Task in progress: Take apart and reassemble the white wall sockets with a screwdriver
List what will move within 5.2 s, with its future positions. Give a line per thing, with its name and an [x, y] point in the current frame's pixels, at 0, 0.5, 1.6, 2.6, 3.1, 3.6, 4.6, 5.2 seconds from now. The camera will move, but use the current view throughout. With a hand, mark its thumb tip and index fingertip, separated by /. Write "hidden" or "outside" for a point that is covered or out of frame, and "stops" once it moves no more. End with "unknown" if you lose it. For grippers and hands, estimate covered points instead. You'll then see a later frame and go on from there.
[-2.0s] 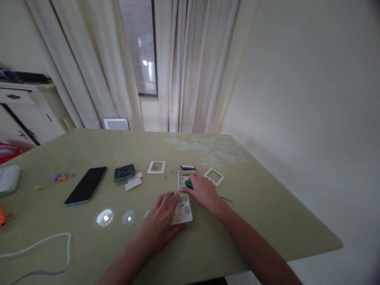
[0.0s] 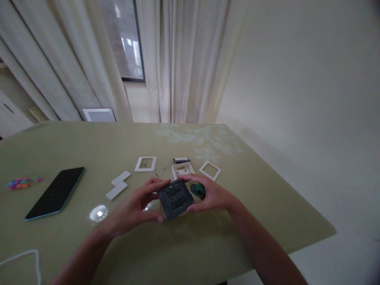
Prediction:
green-handled screwdriver: [198, 191] [194, 190] [188, 197] [209, 172] [210, 170] [209, 171] [208, 172] [204, 175]
dark grey socket module: [176, 199] [169, 194] [170, 201] [177, 202] stops
small metal screw: [144, 164] [144, 164] [144, 164] [149, 164] [181, 194] [182, 193] [183, 197] [183, 197]
left hand: [165, 215]/[170, 180] [174, 211]/[167, 178] [167, 217]/[168, 192] [153, 163]/[154, 164] [178, 191]/[181, 193] [179, 191]/[183, 194] [182, 197]/[183, 199] [181, 197]/[181, 200]
right hand: [187, 213]/[178, 177] [181, 214]/[175, 176] [178, 224]/[173, 187] [194, 170]/[193, 169] [195, 168]/[195, 168] [194, 169]/[194, 168] [194, 170]/[193, 170] [189, 174]/[190, 174]

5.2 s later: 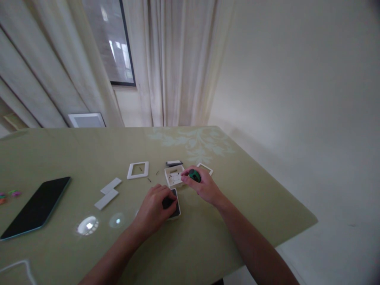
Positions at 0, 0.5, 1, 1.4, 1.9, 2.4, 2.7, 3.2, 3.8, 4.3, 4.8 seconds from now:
green-handled screwdriver: [196, 177] [193, 179] [203, 171] [186, 169] [191, 166] [190, 167] [190, 167] [183, 172] [185, 171] [181, 172] [187, 182]
left hand: [174, 200]/[174, 203] [176, 204]/[176, 196] [173, 216]/[175, 192] [172, 217]/[176, 193] [170, 220]/[171, 195] [167, 218]/[169, 196] [170, 217]/[171, 193] [170, 217]/[171, 196] stops
right hand: [181, 177]/[182, 177] [178, 180]/[180, 183] [210, 152]/[201, 165] [188, 150]/[182, 163] [193, 149]/[187, 161] [192, 150]/[186, 162] [191, 151]/[185, 164] [184, 156]/[179, 168] [187, 154]/[181, 166] [181, 162]/[176, 162] [175, 181]/[180, 174]

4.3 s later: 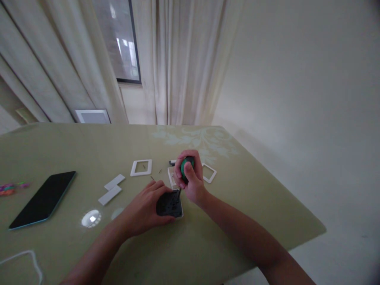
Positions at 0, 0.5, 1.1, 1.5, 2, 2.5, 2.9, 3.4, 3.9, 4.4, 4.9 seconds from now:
green-handled screwdriver: [186, 172] [192, 182] [187, 181] [187, 178] [186, 179] [183, 175] [184, 180] [181, 178] [187, 179] [189, 181] [189, 187]
right hand: [186, 162]/[181, 161] [179, 181]/[185, 174] [183, 185]/[186, 174] [184, 184]/[185, 171] [179, 188]/[181, 172] [180, 181]/[181, 167] [181, 180]/[182, 172] [180, 181]/[177, 172] [180, 185]/[182, 174] [189, 185]/[185, 173] [192, 185]/[190, 180]

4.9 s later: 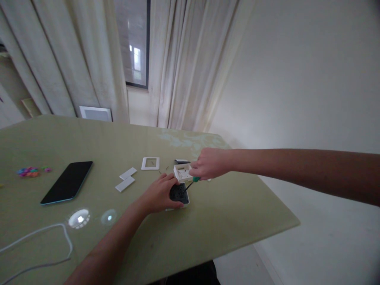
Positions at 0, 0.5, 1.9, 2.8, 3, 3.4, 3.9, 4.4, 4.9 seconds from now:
green-handled screwdriver: [196, 179] [192, 180] hidden [193, 161] [192, 167] stops
small metal screw: [160, 173] [160, 173] [160, 173] [160, 174] [160, 174] [160, 175] [172, 188] [170, 189] [170, 193]
left hand: [180, 205]/[180, 188] [181, 205]/[180, 189] [180, 204]/[180, 188] [172, 183]/[173, 177] [159, 174]/[165, 175] [156, 176]/[160, 177] [171, 187]/[174, 188] [168, 188]/[172, 190] [169, 193]/[172, 196]

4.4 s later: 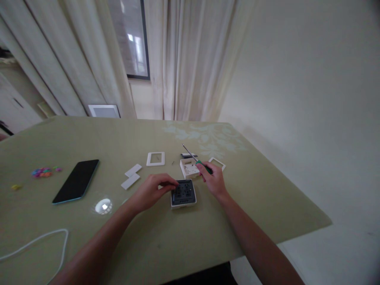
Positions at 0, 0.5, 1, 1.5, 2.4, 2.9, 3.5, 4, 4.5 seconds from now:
green-handled screwdriver: [200, 163] [200, 162] [203, 163] [202, 179] [199, 177] [197, 177] [196, 176] [194, 176] [184, 173]
left hand: [174, 186]/[178, 187] [176, 191]/[178, 193] [176, 191]/[179, 189] [179, 205]/[180, 183] [176, 199]/[178, 186] [175, 191]/[177, 192] [178, 203]/[176, 191] stops
right hand: [197, 164]/[197, 170] [197, 164]/[197, 171] [204, 164]/[200, 166] [204, 181]/[196, 181] [203, 179]/[196, 181] [202, 180]/[196, 181] [202, 179]/[198, 180] [200, 179]/[199, 182] [180, 176]/[185, 166]

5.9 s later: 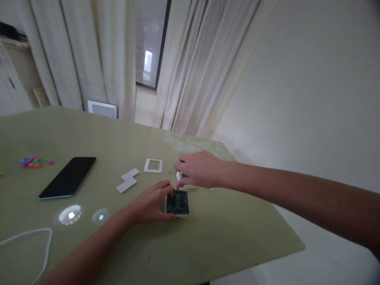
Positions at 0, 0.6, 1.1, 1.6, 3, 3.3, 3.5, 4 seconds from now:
right hand: [180, 184]/[181, 172] [180, 184]/[181, 170] [176, 175]/[182, 170] [181, 182]/[185, 173] [175, 181]/[175, 174] [177, 182]/[177, 173] [180, 184]/[181, 175] [177, 172]/[185, 170]

